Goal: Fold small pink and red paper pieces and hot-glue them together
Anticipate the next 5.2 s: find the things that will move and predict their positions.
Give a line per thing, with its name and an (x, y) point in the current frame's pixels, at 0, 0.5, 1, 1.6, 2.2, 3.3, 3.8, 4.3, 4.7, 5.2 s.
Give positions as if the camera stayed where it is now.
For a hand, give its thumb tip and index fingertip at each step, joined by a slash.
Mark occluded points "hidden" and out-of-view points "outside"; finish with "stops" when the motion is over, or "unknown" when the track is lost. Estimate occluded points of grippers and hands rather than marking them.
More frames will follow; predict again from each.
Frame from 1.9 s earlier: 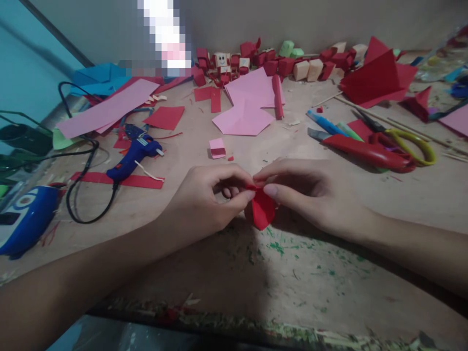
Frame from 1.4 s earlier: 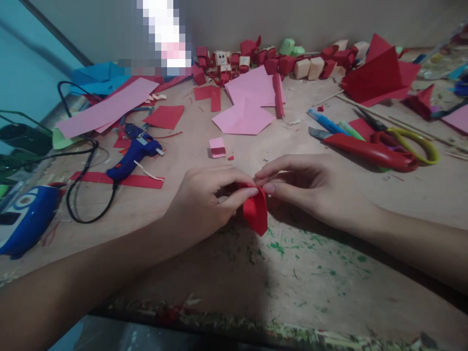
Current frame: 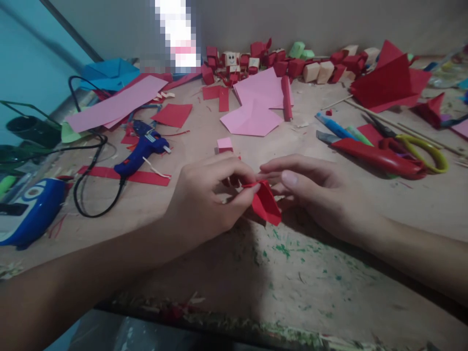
small folded red paper: (265, 202) (262, 195) (265, 195) (271, 196) (270, 196) (272, 198) (274, 205) (279, 204) (274, 207) (270, 209)
left hand: (254, 184)/(256, 190) (255, 185)/(253, 189) (257, 188)/(256, 190) (259, 193)/(260, 197) (258, 191)/(259, 195) (256, 184)/(257, 186) (257, 187)/(260, 192) (260, 189)/(271, 195) (262, 191)/(264, 194) (257, 189)/(258, 195)
right hand: (272, 182)/(264, 174) (265, 198)/(258, 179) (263, 184)/(256, 184) (264, 187)/(260, 194) (266, 192)/(257, 200) (268, 183)/(258, 178) (274, 186)/(266, 183) (272, 183)/(267, 180) (266, 186)/(257, 187) (265, 190)/(251, 188)

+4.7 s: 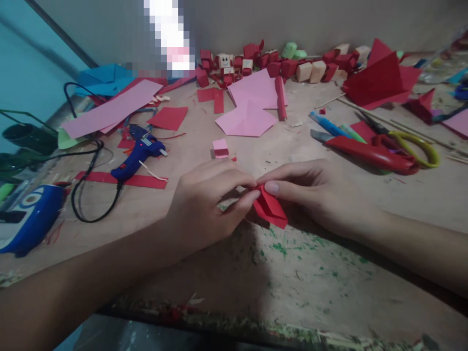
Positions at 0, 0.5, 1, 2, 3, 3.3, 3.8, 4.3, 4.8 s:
small folded red paper: (269, 206) (266, 208) (260, 210) (264, 185) (260, 174) (261, 186) (261, 183) (262, 179) (261, 177)
left hand: (257, 190)/(259, 194) (252, 189)/(253, 194) (250, 189)/(254, 198) (253, 191)/(243, 212) (256, 185)/(247, 199) (264, 196)/(257, 207) (262, 194)/(248, 207) (254, 187)/(254, 190) (251, 184)/(253, 180)
right hand: (260, 186)/(253, 186) (260, 189)/(247, 188) (258, 196)/(246, 189) (261, 194)/(255, 191) (262, 187)/(253, 180) (261, 186)/(255, 200) (268, 186)/(252, 191) (266, 184)/(255, 192) (267, 183)/(253, 174)

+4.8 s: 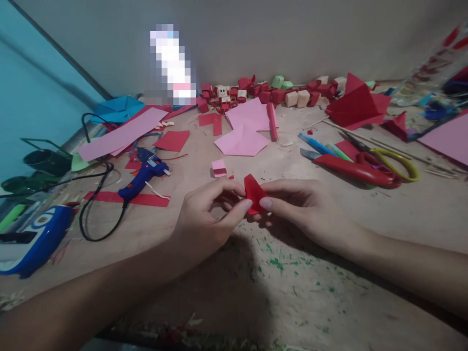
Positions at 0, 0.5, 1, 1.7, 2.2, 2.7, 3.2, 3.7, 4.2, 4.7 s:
small folded red paper: (254, 195) (253, 198) (254, 203) (258, 211) (263, 203) (263, 204) (256, 209) (251, 206) (252, 207) (258, 201)
left hand: (245, 201)/(247, 198) (247, 200)/(248, 200) (252, 199)/(250, 195) (253, 209)/(253, 215) (256, 205)/(258, 208) (256, 205)/(259, 209) (251, 209)/(256, 210) (245, 204)/(249, 207) (248, 203)/(250, 211) (252, 203)/(255, 205)
right hand: (258, 201)/(246, 192) (256, 205)/(246, 195) (253, 209)/(249, 206) (258, 213)/(252, 214) (258, 202)/(257, 210) (258, 202)/(257, 209) (256, 208)/(255, 208) (256, 205)/(255, 206) (257, 207)/(255, 212) (258, 204)/(261, 205)

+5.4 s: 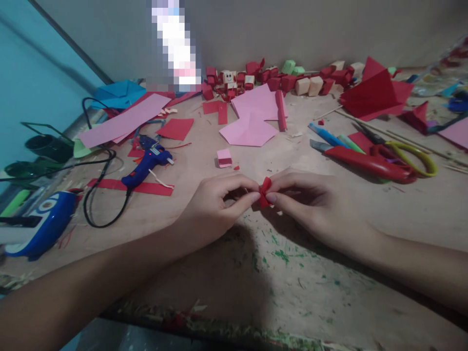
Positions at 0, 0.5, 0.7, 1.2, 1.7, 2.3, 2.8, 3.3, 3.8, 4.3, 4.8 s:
small folded red paper: (264, 193) (266, 193) (267, 193) (267, 194) (267, 195) (265, 198) (263, 198) (265, 201) (262, 204) (264, 201) (266, 202)
right hand: (269, 195)/(265, 199) (267, 188)/(270, 186) (268, 189)/(265, 189) (267, 191)/(264, 191) (265, 192)/(264, 196) (268, 193)/(265, 199) (266, 196)/(263, 192) (264, 196)/(265, 198) (259, 199)/(259, 200) (264, 195)/(268, 198) (268, 196)/(268, 196)

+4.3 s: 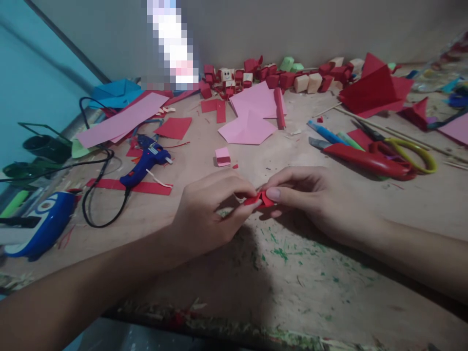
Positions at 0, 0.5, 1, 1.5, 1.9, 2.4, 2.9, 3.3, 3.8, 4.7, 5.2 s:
small folded red paper: (263, 199) (264, 200) (264, 204) (262, 209) (261, 210) (262, 219) (259, 221) (260, 213) (266, 198) (266, 200) (261, 193)
left hand: (257, 198)/(259, 201) (255, 196)/(260, 200) (257, 198)/(259, 204) (256, 200)/(256, 207) (252, 201)/(259, 207) (254, 213)/(264, 216) (256, 212)/(260, 220) (255, 200)/(270, 202) (256, 207)/(261, 200) (263, 209)/(260, 211) (260, 203)/(262, 198)
right hand: (261, 193)/(266, 196) (266, 194)/(266, 194) (259, 199)/(263, 203) (257, 206)/(262, 203) (259, 210)/(252, 217) (257, 224)/(254, 232) (257, 227)/(254, 237) (259, 222)/(259, 232) (271, 206)/(253, 189) (266, 200)/(253, 194) (261, 198)/(258, 190)

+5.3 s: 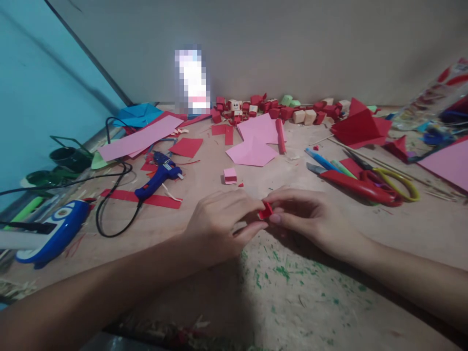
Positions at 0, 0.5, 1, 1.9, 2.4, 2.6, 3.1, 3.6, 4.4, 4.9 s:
small folded red paper: (265, 211) (263, 213) (260, 214) (263, 219) (265, 222) (264, 221) (266, 224) (261, 218) (265, 209) (268, 211)
left hand: (266, 223)/(264, 212) (262, 219)/(264, 209) (263, 222)/(269, 213) (268, 228)/(269, 217) (270, 233)/(271, 223) (270, 232)/(272, 221) (271, 234)/(273, 224) (265, 224)/(271, 217) (264, 217)/(266, 206) (267, 218)/(269, 207)
right hand: (267, 216)/(264, 207) (273, 220)/(265, 211) (269, 227)/(267, 225) (269, 231)/(268, 230) (270, 233)/(273, 240) (269, 232)/(271, 236) (272, 231)/(275, 239) (275, 227)/(264, 228) (274, 218)/(264, 206) (273, 219)/(264, 206)

